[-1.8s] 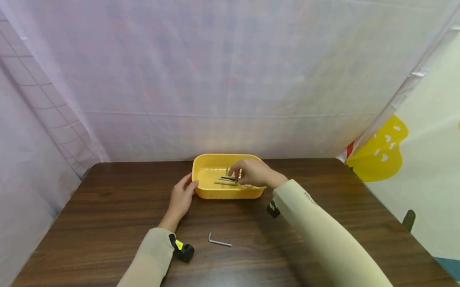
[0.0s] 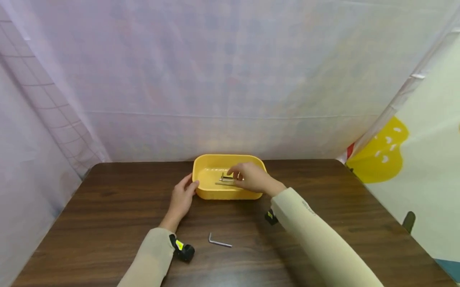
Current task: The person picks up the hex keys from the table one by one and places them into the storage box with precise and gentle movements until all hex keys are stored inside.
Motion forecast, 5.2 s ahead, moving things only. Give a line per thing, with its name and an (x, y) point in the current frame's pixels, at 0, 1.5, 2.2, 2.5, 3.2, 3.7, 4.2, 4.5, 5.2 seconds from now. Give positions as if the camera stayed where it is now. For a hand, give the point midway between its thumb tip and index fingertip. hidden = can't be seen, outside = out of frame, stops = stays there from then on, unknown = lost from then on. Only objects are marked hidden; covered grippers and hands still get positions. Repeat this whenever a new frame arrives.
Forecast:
silver L-shaped hex key: (218, 242) (217, 241) (221, 238) (224, 238) (227, 232) (230, 204) (230, 180) stops
right hand: (237, 178) (222, 239) (230, 236) (233, 237) (236, 230) (239, 204) (241, 184) (237, 177) (232, 180)

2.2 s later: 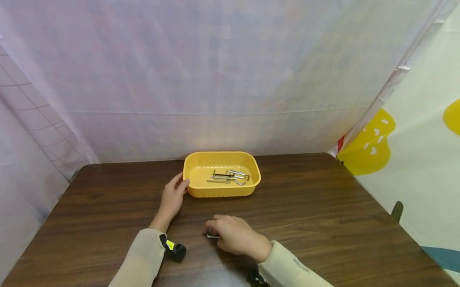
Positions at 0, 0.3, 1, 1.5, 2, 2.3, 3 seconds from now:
silver L-shaped hex key: (213, 236) (216, 235) (219, 229) (221, 202) (221, 178) stops
right hand: (221, 234) (224, 234) (227, 227) (229, 201) (231, 181) (228, 175) (223, 177)

